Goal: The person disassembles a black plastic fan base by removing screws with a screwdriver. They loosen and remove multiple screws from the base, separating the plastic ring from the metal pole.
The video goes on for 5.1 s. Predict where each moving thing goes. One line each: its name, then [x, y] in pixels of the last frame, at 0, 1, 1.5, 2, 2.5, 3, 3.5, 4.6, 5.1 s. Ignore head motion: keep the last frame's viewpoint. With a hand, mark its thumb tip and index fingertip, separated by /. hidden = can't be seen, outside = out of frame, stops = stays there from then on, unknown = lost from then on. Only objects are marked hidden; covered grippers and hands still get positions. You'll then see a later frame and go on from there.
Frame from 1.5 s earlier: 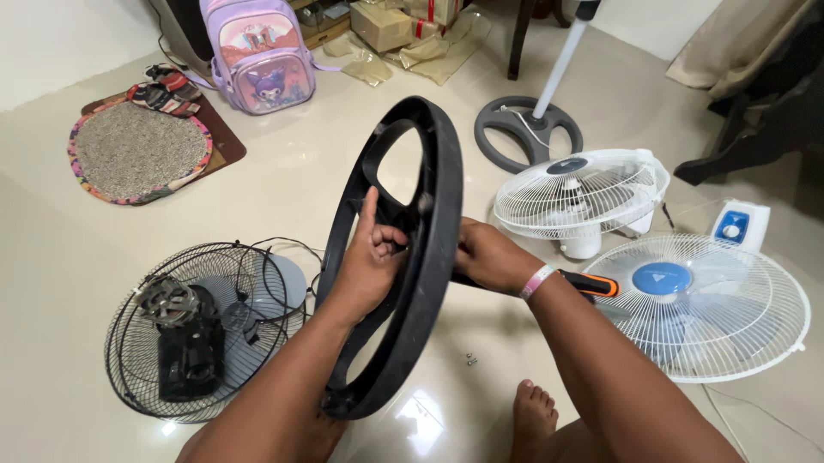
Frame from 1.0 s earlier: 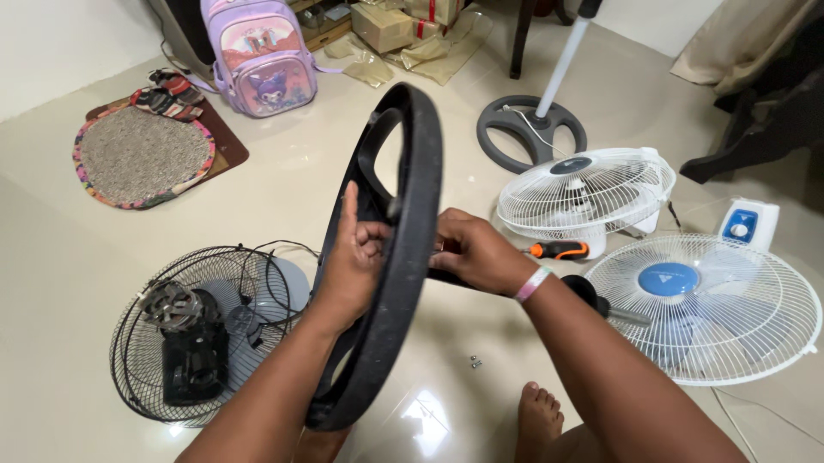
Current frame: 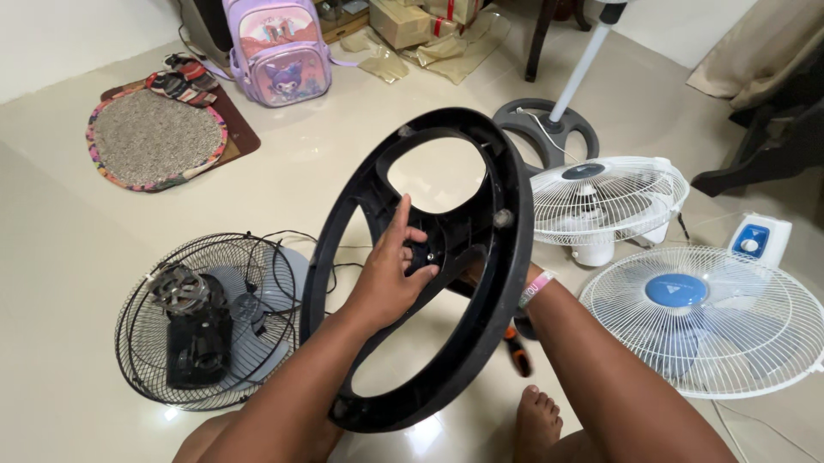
orange and black screwdriver: [510, 333] [477, 324] [465, 322] [487, 331] [483, 336] [484, 334] [470, 340] hidden hidden
small silver nut: [431, 256] [429, 249] [430, 248] [441, 236] [444, 238] [443, 238] [443, 240] hidden hidden
left hand: [433, 271]/[402, 195] [430, 262]/[406, 241] [394, 227]/[385, 247] [414, 235]/[389, 216] [418, 232]/[386, 223] [417, 234]/[386, 217] [419, 235]/[384, 221] [427, 245]/[375, 222] [425, 247]/[368, 226]
right hand: [460, 239]/[449, 234] [449, 255]/[451, 255] [461, 259]/[466, 258] [457, 235]/[472, 250] [465, 236]/[485, 249] [465, 237]/[478, 246] [460, 234]/[479, 243] [453, 246]/[448, 247] [452, 236]/[444, 240]

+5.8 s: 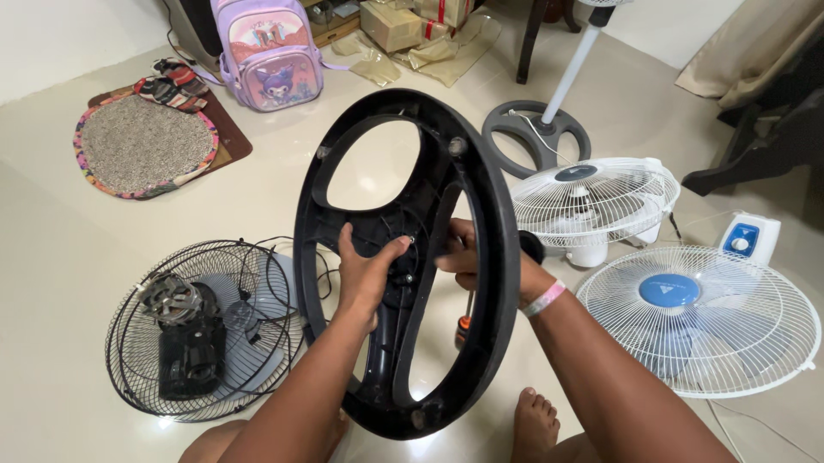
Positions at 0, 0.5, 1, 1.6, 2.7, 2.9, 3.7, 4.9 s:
black fan base with pole: [404, 260] [420, 255] [419, 264] [419, 263] [422, 262] [422, 262] [427, 258] [428, 241]
orange and black screwdriver: [465, 320] [472, 315] [475, 315] [474, 309] [477, 308] [476, 308] [474, 312] [468, 305]
small silver nut: [411, 239] [429, 235] [427, 243] [427, 245] [428, 242] hidden hidden [425, 289]
left hand: [407, 241]/[345, 226] [413, 239]/[361, 218] [426, 246]/[417, 231] [425, 250]/[422, 239] [427, 248]/[422, 239] [430, 250]/[424, 242] [406, 227]/[401, 221] [422, 290]/[431, 288]
right hand: [435, 256]/[428, 243] [441, 222]/[445, 224] [447, 212]/[446, 217] [441, 218]/[444, 226] [444, 214]/[445, 218] [446, 213]/[445, 217] [453, 205]/[450, 212] [463, 191]/[455, 205]

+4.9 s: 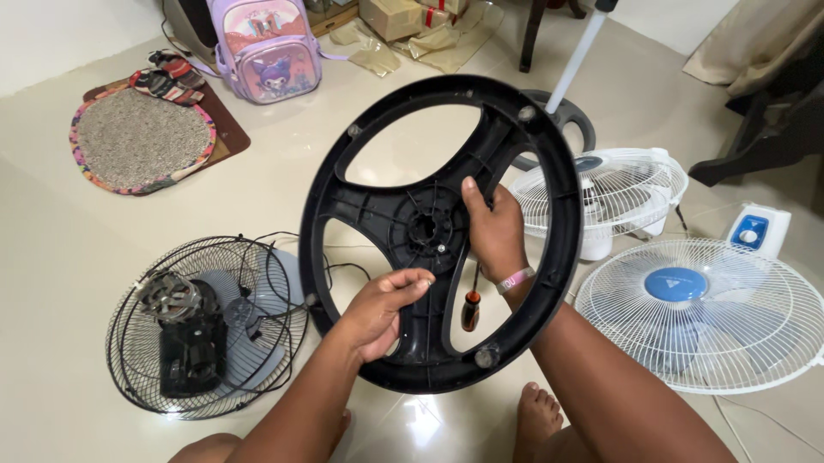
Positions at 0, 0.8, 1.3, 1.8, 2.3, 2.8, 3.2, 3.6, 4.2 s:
black fan base with pole: [433, 231] [392, 220] [383, 243] [383, 276] [397, 293] [402, 311] stops
orange and black screwdriver: [472, 297] [611, 288] [592, 342] [549, 337] [483, 318] [482, 321] [477, 311] [475, 303] [487, 308]
small silver nut: [429, 280] [434, 263] hidden hidden hidden [423, 224] [428, 227] stops
left hand: [425, 282]/[434, 280] [431, 267]/[438, 263] [436, 274]/[449, 270] [417, 266]/[429, 266] [390, 274]/[396, 263] [414, 230]/[426, 221] [417, 228]/[432, 221] [422, 231]/[435, 224] [428, 237]/[436, 222]
right hand: [468, 180]/[460, 194] [459, 265]/[470, 248] [453, 280]/[458, 273] [429, 278]/[431, 268] [434, 253]/[426, 240] [452, 221]/[449, 220] [445, 234]/[442, 226] stops

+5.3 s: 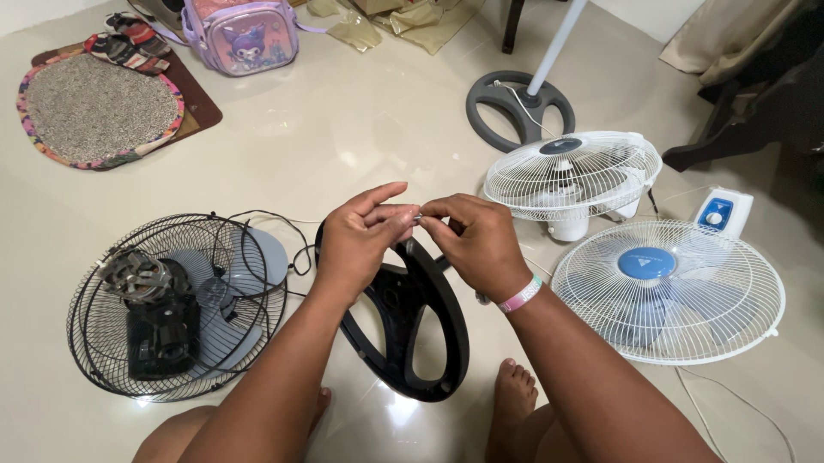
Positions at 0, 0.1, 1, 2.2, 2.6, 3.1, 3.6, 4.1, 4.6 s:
orange and black screwdriver: [482, 296] [477, 294] [485, 297] hidden hidden hidden hidden [458, 276] [514, 312]
small silver screw: [420, 216] [420, 213] [409, 235] [387, 222] [388, 221] [389, 219] [388, 221] [394, 223] [455, 233]
small silver nut: hidden hidden [388, 348] hidden hidden hidden hidden hidden [416, 233]
left hand: [407, 216]/[402, 190] [410, 213]/[407, 190] [349, 241]/[352, 239] [392, 347]/[386, 344] [390, 346]/[387, 343] [388, 353]/[385, 348] [391, 352]/[389, 352] [329, 264]/[330, 258] [426, 246]/[430, 230]
right hand: [423, 223]/[425, 211] [423, 222]/[425, 211] [413, 237]/[413, 229] [388, 225]/[392, 220] [391, 223]/[394, 217] [391, 222]/[395, 216] [393, 223]/[396, 218] [398, 226]/[395, 219] [464, 240]/[460, 224]

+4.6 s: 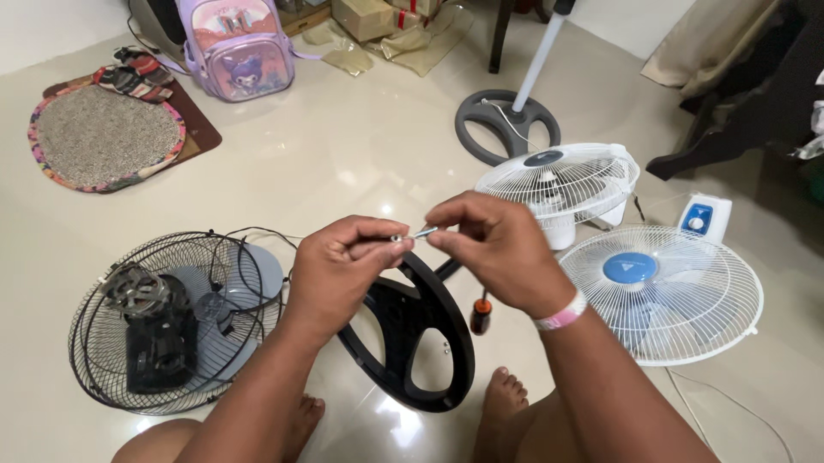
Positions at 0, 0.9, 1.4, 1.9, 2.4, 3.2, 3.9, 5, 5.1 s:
black fan base with pole: [402, 322] [402, 322] [402, 322] [402, 322] [402, 322] [402, 322] [375, 286] [367, 275] [367, 275]
orange and black screwdriver: [483, 305] [478, 307] [471, 305] [463, 304] [458, 305] hidden hidden [481, 285] [457, 279]
small silver screw: [425, 231] [431, 251] [430, 247] [423, 246] [419, 240] [415, 240] hidden hidden hidden
small silver nut: [397, 238] [421, 262] [426, 256] [420, 253] [419, 246] [417, 245] hidden hidden hidden
left hand: [398, 246]/[403, 231] [423, 268]/[423, 247] [418, 260]/[423, 242] [412, 257]/[410, 222] [406, 239]/[399, 200] [396, 219]/[414, 249] [432, 261]/[393, 300] [457, 261]/[442, 230] [484, 306]/[470, 273]
right hand: [432, 238]/[429, 223] [440, 262]/[439, 249] [436, 258]/[437, 245] [430, 257]/[431, 247] [427, 247]/[427, 241] [423, 246]/[424, 237] [461, 280]/[468, 277] [443, 176]/[433, 177] [423, 143]/[413, 143]

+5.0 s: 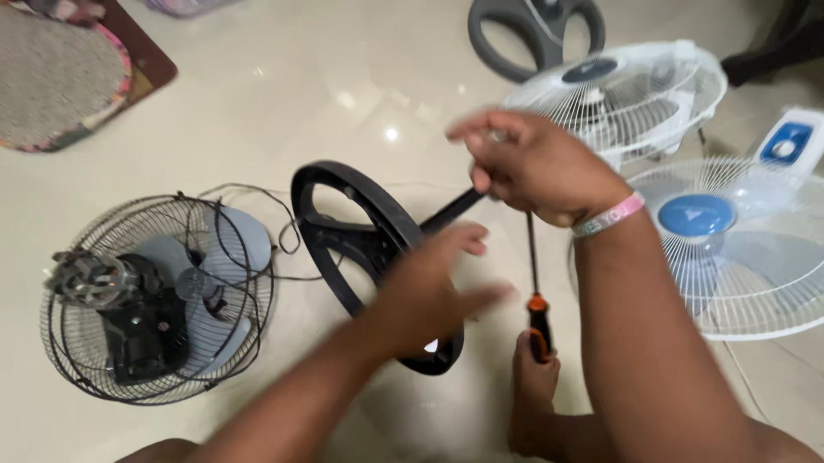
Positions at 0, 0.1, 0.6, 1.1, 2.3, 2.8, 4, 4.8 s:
black fan base with pole: [377, 264] [377, 264] [377, 264] [374, 268] [338, 262] [279, 273] [276, 277] [288, 272]
orange and black screwdriver: [536, 302] [508, 309] [513, 216] [507, 188] [509, 233] [575, 270] [590, 266] [579, 259]
left hand: [510, 288]/[483, 235] [545, 341]/[520, 285] [452, 184]/[474, 205] [415, 297]/[387, 275] [367, 265]/[356, 255] [343, 295]/[327, 276] [362, 308]/[340, 285] [360, 292]/[344, 276]
right hand: [480, 148]/[464, 145] [455, 106]/[437, 102] [524, 269]/[504, 220] [508, 217]/[516, 214] [522, 256]/[526, 234] [600, 302]/[590, 255] [611, 299]/[607, 248] [602, 291]/[591, 244]

